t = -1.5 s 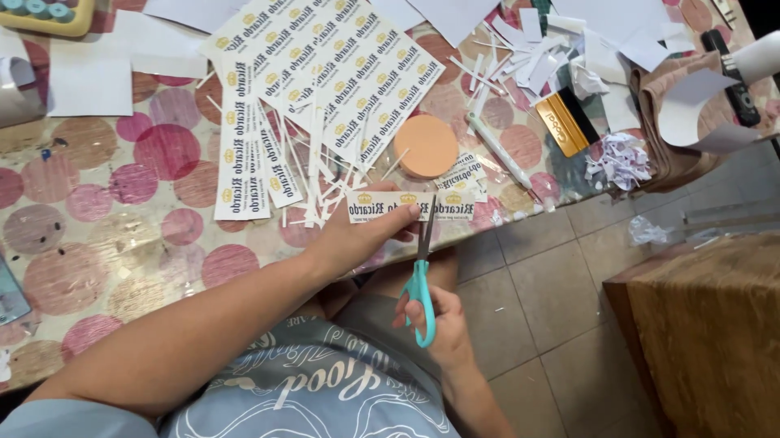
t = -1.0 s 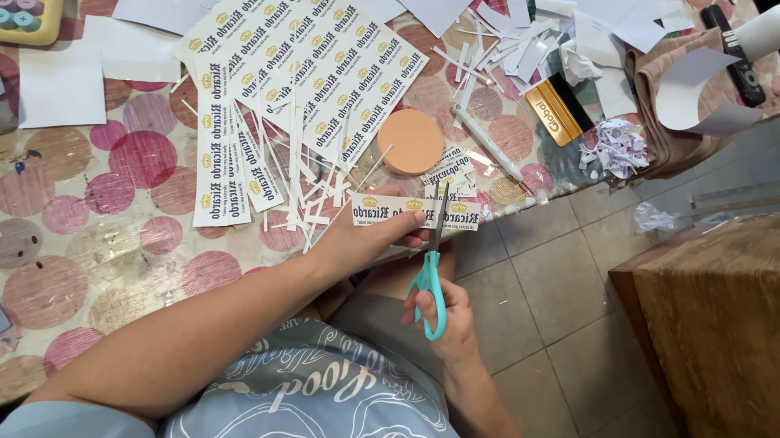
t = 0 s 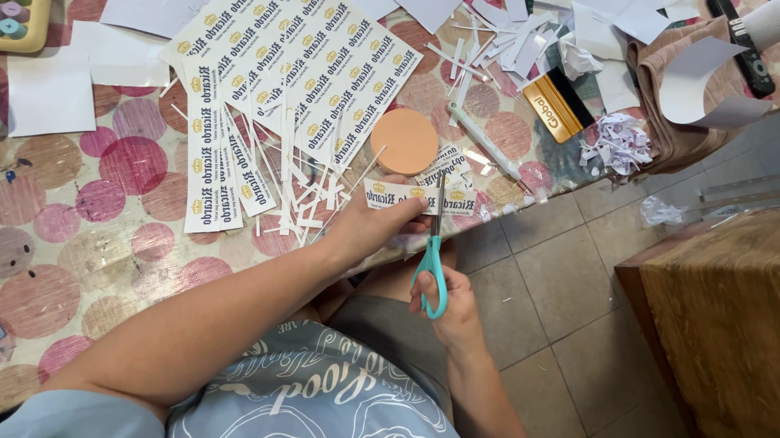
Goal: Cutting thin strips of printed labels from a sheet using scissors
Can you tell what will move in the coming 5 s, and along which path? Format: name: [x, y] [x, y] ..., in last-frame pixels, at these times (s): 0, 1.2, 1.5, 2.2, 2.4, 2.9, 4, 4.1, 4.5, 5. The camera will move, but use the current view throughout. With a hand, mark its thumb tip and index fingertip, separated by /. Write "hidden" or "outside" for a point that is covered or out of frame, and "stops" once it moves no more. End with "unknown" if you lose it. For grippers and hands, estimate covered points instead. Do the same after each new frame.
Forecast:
teal-handled scissors: [434, 243] [373, 254] [365, 252] [348, 240] [395, 221] [363, 267] [384, 265] [384, 265] [390, 263] [427, 245]
short Ricardo label strip: [418, 198] [307, 214] [290, 216] [253, 236] [290, 250] [298, 210] [360, 225] [360, 225] [348, 225] [406, 202]
left hand: [434, 202]/[426, 201] [336, 209]/[341, 208] [320, 210]/[324, 210] [284, 231]/[288, 229] [305, 259]/[308, 245] [289, 210]/[290, 219] [358, 224]/[359, 233] [359, 225]/[359, 232] [367, 223]/[363, 235] [424, 199]/[420, 209]
right hand: [419, 267]/[413, 290] [362, 298]/[365, 305] [353, 297]/[358, 306] [327, 283]/[332, 294] [329, 253]/[346, 229] [350, 314]/[350, 301] [372, 308]/[374, 313] [371, 309]/[375, 314] [376, 305]/[380, 315] [415, 270]/[413, 294]

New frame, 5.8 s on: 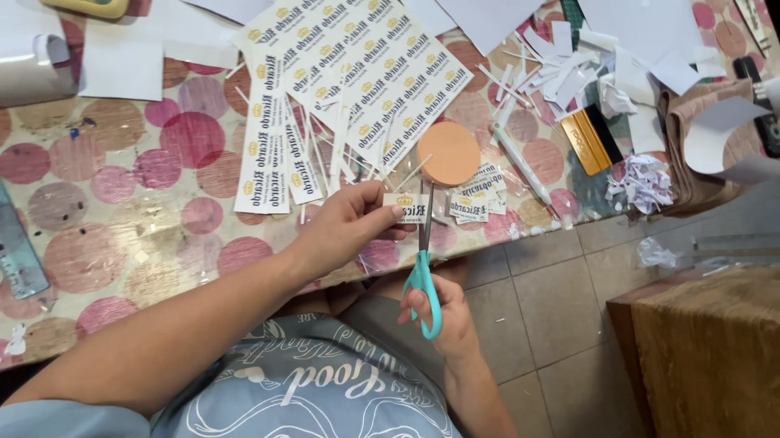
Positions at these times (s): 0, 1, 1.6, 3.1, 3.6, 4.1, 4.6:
teal-handled scissors: [423, 257] [376, 248] [436, 226] [496, 207] [500, 199] [502, 187] [542, 249]
short Ricardo label strip: [407, 208] [329, 210] [361, 252] hidden hidden hidden hidden
round peach-colored container: [447, 153] [447, 153] [447, 153] [447, 153] [453, 138] [476, 157] [457, 156]
left hand: [406, 206]/[401, 217] [323, 213]/[312, 229] [341, 231]/[347, 238] [453, 239]/[460, 214] [445, 190]/[469, 136] [465, 195]/[484, 142] [317, 77]/[329, 54]
right hand: [407, 287]/[401, 302] [363, 289]/[371, 304] [369, 260]/[397, 223] [475, 217]/[516, 203] [471, 209]/[512, 193] [472, 198]/[517, 187] [504, 242]/[539, 230]

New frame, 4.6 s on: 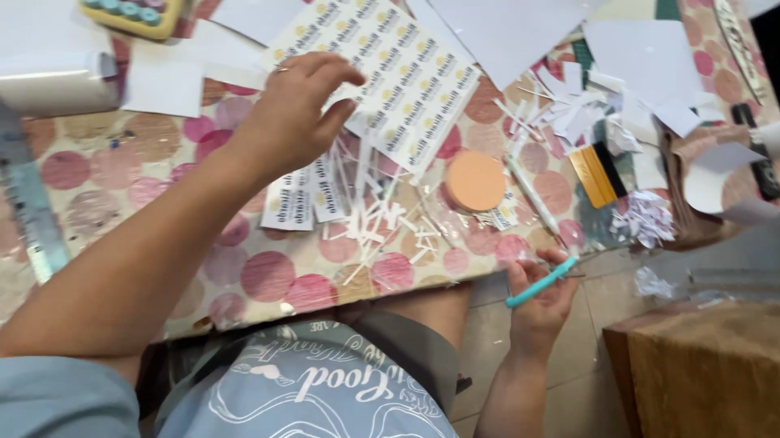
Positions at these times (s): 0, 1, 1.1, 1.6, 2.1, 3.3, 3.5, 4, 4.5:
teal-handled scissors: [551, 276] [483, 254] [480, 254] [467, 258] [463, 260] [459, 259] [457, 258] [455, 260] [378, 283]
long Ricardo label strip: [283, 189] [270, 133] [267, 132] [258, 151] [255, 149] [244, 126] [245, 129] [246, 131] [310, 141]
long Ricardo label strip: [303, 192] [277, 136] [275, 135] [265, 153] [262, 151] [252, 130] [252, 132] [258, 148] [243, 144]
left hand: [351, 104]/[363, 84] [263, 203]/[254, 134] [253, 198]/[252, 134] [235, 183]/[244, 142] [239, 191]/[243, 150] [233, 168]/[244, 148] [238, 166]/[244, 152] [231, 171]/[243, 161] [330, 207]/[327, 155]
right hand: [514, 267]/[548, 257] [435, 267]/[469, 243] [433, 268]/[466, 242] [422, 273]/[451, 242] [418, 275]/[450, 243] [413, 277]/[444, 244] [412, 277]/[440, 244] [410, 281]/[439, 247] [371, 327]/[359, 316]

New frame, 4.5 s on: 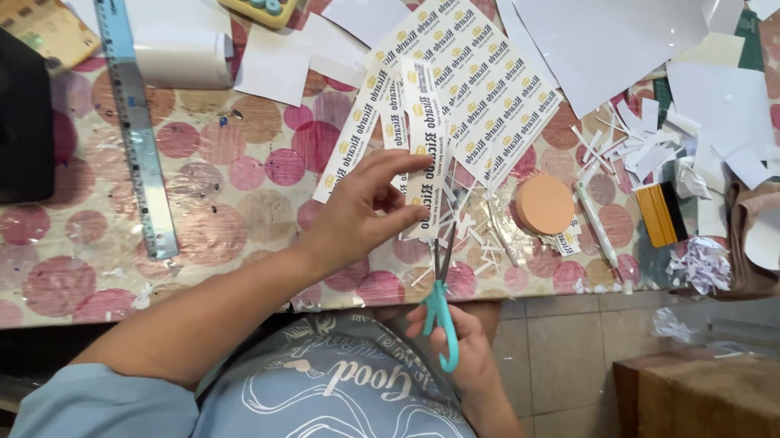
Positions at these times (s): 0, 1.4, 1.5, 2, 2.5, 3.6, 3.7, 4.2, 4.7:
teal-handled scissors: [439, 288] [436, 284] [437, 283] [443, 283] [447, 283] [437, 289] [439, 282] [445, 277] [451, 272]
long Ricardo label strip: [424, 148] [426, 169] [427, 169] [436, 176] [443, 184] [423, 199] [428, 205] [436, 221] [437, 231]
left hand: [425, 213]/[431, 163] [423, 242]/[430, 187] [424, 241]/[429, 185] [425, 254]/[435, 202] [429, 269]/[441, 213] [416, 227]/[422, 176] [417, 235]/[428, 186] [423, 251]/[433, 201] [424, 261]/[438, 208]
right hand: [433, 330]/[413, 316] [421, 322]/[410, 333] [420, 321]/[412, 333] [421, 320]/[415, 333] [423, 314]/[420, 326] [410, 322]/[409, 331] [415, 327]/[409, 327] [415, 319]/[412, 322] [426, 307]/[426, 321]

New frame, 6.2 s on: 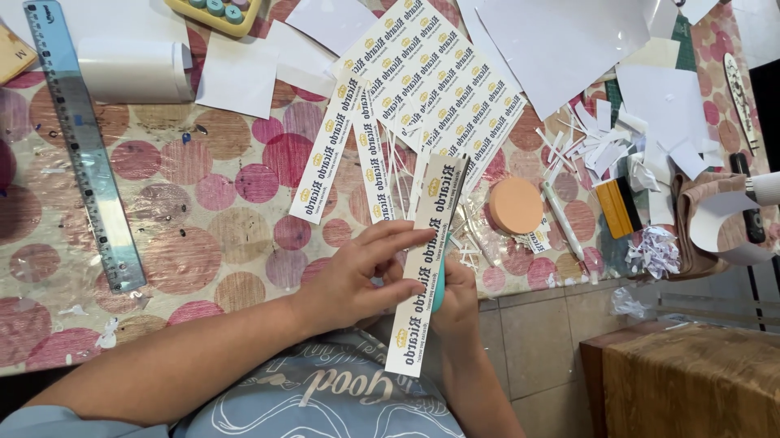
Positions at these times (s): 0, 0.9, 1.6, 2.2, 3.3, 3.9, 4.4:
teal-handled scissors: [444, 249] [536, 185] [526, 201] [503, 223] [418, 263] [425, 258] [471, 237]
long Ricardo label strip: [427, 260] [391, 261] [376, 270] [335, 244] [309, 222] [330, 221] [400, 172]
left hand: [415, 287]/[425, 231] [376, 255]/[407, 202] [383, 242]/[410, 195] [395, 229]/[399, 222] [381, 219]/[382, 224] [382, 219]/[386, 224] [397, 235]/[387, 206]
right hand: [403, 274]/[403, 283] [466, 206]/[482, 174] [454, 215]/[485, 192] [432, 223]/[463, 210] [407, 306]/[396, 315] [411, 298]/[404, 311] [405, 260]/[438, 230]

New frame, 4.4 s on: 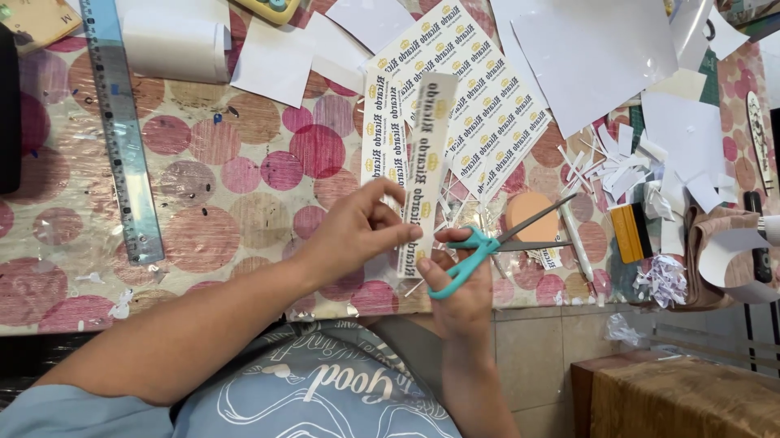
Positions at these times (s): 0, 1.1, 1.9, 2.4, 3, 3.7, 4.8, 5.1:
teal-handled scissors: [487, 246] [425, 278] [425, 278] [430, 272] [438, 272] [433, 271] [448, 256] [455, 251]
long Ricardo label strip: [425, 174] [419, 179] [421, 173] [430, 176] [444, 189] [428, 207] [439, 237] [442, 243]
left hand: [418, 235]/[410, 206] [414, 232]/[427, 189] [411, 230]/[426, 189] [417, 246]/[432, 201] [423, 264]/[440, 218] [414, 236]/[430, 191] [421, 263]/[442, 219] [422, 271]/[441, 221]
right hand: [419, 261]/[455, 235] [415, 322]/[400, 328] [407, 316]/[403, 329] [408, 310]/[406, 323] [413, 301]/[408, 316] [406, 317]/[402, 316] [416, 289]/[410, 295] [420, 283]/[413, 284]

